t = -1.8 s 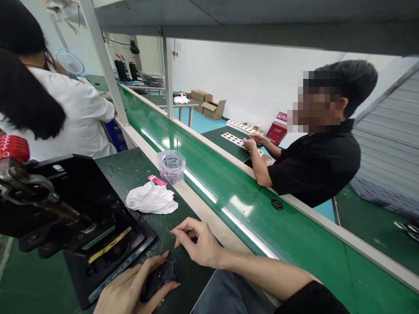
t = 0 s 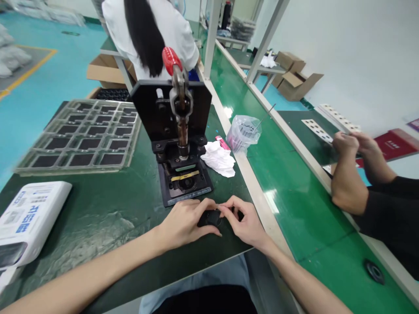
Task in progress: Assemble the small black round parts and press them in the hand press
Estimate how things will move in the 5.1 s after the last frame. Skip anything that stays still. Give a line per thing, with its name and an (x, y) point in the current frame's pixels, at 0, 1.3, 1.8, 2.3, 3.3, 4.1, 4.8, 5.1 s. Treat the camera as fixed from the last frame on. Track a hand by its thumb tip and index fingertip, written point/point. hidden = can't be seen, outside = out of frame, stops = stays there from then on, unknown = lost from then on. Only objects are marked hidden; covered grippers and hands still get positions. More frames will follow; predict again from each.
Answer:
small black round part: (209, 219) (219, 205) hidden hidden (175, 190) (173, 197) stops
red-handled press lever: (172, 61) (172, 61) (172, 61) (172, 61) (172, 61) (172, 61) (202, 161) (192, 143)
left hand: (245, 235)/(238, 210) (240, 223)/(230, 204) unknown
right hand: (243, 206)/(243, 214) (233, 205)/(238, 207) (232, 206)/(237, 207) (254, 188)/(250, 192) (250, 200)/(245, 200) (210, 42)/(221, 84) (214, 161)/(221, 153) unknown

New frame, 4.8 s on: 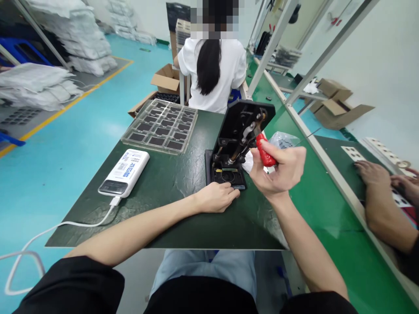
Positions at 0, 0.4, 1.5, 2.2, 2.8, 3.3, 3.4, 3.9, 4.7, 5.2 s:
small black round part: (227, 176) (227, 176) (290, 172) (324, 181) hidden hidden hidden hidden hidden hidden
small black round part: (279, 176) (279, 176) (279, 176) (278, 171) (236, 187) (243, 201) (243, 204) (247, 209) (249, 203) (248, 204)
red-handled press lever: (265, 151) (263, 137) (257, 90) stops
left hand: (254, 198)/(258, 197) (253, 197)/(255, 197) (257, 202)/(256, 201) (255, 201)/(253, 202) (258, 210)/(254, 212) (259, 214)/(258, 212) (262, 210)/(263, 206) (268, 220)/(270, 207) (265, 216)/(269, 209) (265, 215)/(268, 209)

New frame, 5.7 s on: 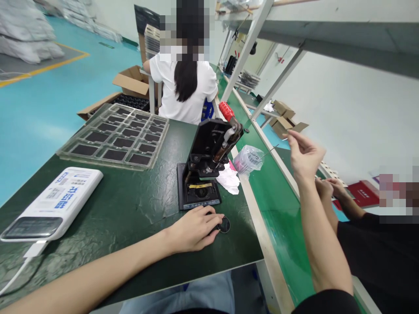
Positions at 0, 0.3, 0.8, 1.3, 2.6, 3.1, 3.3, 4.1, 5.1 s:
thin metal rod: hidden hidden hidden (362, 127) (336, 189) (270, 205) (265, 211) (230, 250) (218, 193)
left hand: (241, 232)/(245, 226) (240, 230)/(244, 227) (240, 229)/(244, 226) (240, 229)/(244, 227) (253, 221)/(241, 242) (245, 206)/(246, 224) (238, 193)/(245, 208) (258, 256)/(266, 233) (246, 255)/(255, 256)
right hand: (312, 137)/(311, 132) (306, 140)/(307, 134) (300, 146)/(297, 152) (358, 126)/(346, 140) (350, 191)/(340, 195) (295, 206)/(290, 208) (302, 205)/(299, 206) (252, 251)/(244, 250) (252, 191)/(246, 189)

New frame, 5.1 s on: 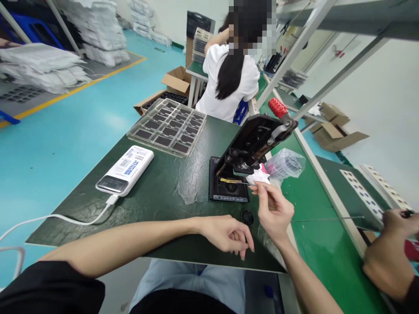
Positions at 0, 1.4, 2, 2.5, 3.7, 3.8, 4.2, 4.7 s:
thin metal rod: (247, 184) (263, 203) (265, 208) (265, 199) (266, 204) (267, 204) (265, 205) (260, 203)
left hand: (267, 249)/(277, 253) (264, 228)/(269, 219) (262, 234)/(269, 219) (263, 234)/(268, 219) stops
right hand: (283, 189)/(277, 185) (284, 209)/(280, 214) (283, 213)/(279, 217) (284, 206)/(282, 214) (290, 210)/(298, 208) (290, 210)/(301, 208) (288, 211)/(295, 206) (277, 210)/(273, 214)

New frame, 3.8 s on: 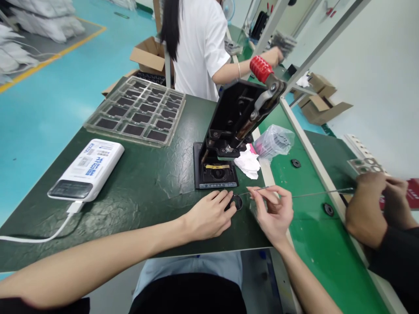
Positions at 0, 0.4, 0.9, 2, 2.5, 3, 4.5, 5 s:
small black round part: (236, 202) (237, 203) (233, 199) (234, 193) (211, 161) (209, 166) (224, 154) (270, 163)
thin metal rod: (255, 190) (254, 191) (248, 190) (318, 241) (315, 245) (357, 206) hidden hidden
left hand: (256, 218)/(258, 204) (255, 218)/(257, 204) (253, 217)/(255, 204) (256, 209)/(261, 192) (240, 171)/(235, 162) (241, 180)/(234, 164) (243, 172)/(219, 161) unknown
right hand: (279, 193)/(290, 190) (278, 194)/(284, 188) (266, 195)/(262, 199) (324, 237)/(311, 231) (333, 244)/(323, 227) (343, 172)/(325, 163) (281, 139)/(271, 150) (223, 163)/(239, 156)

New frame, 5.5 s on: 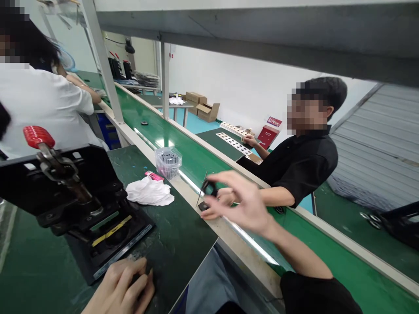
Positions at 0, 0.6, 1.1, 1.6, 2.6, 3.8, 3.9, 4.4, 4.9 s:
small black round part: (204, 207) (204, 207) (204, 207) (205, 211) (153, 266) outside outside outside (84, 313)
thin metal rod: hidden hidden (229, 206) (215, 213) (174, 224) (137, 246) (140, 238) (202, 255) (193, 255)
left hand: (166, 276)/(174, 277) (173, 268)/(178, 267) (176, 267)/(180, 263) (178, 270)/(180, 260) (187, 271)/(188, 259) (201, 276)/(194, 250) (201, 276)/(193, 251) (199, 277)/(190, 251) (199, 280)/(192, 246)
right hand: (235, 199)/(232, 180) (249, 165)/(254, 165) (245, 200)/(248, 201) (231, 216)/(229, 205) (199, 225)/(187, 233) (157, 224)/(153, 231) (164, 214)/(160, 219) (206, 245)/(213, 255) (201, 245)/(211, 253)

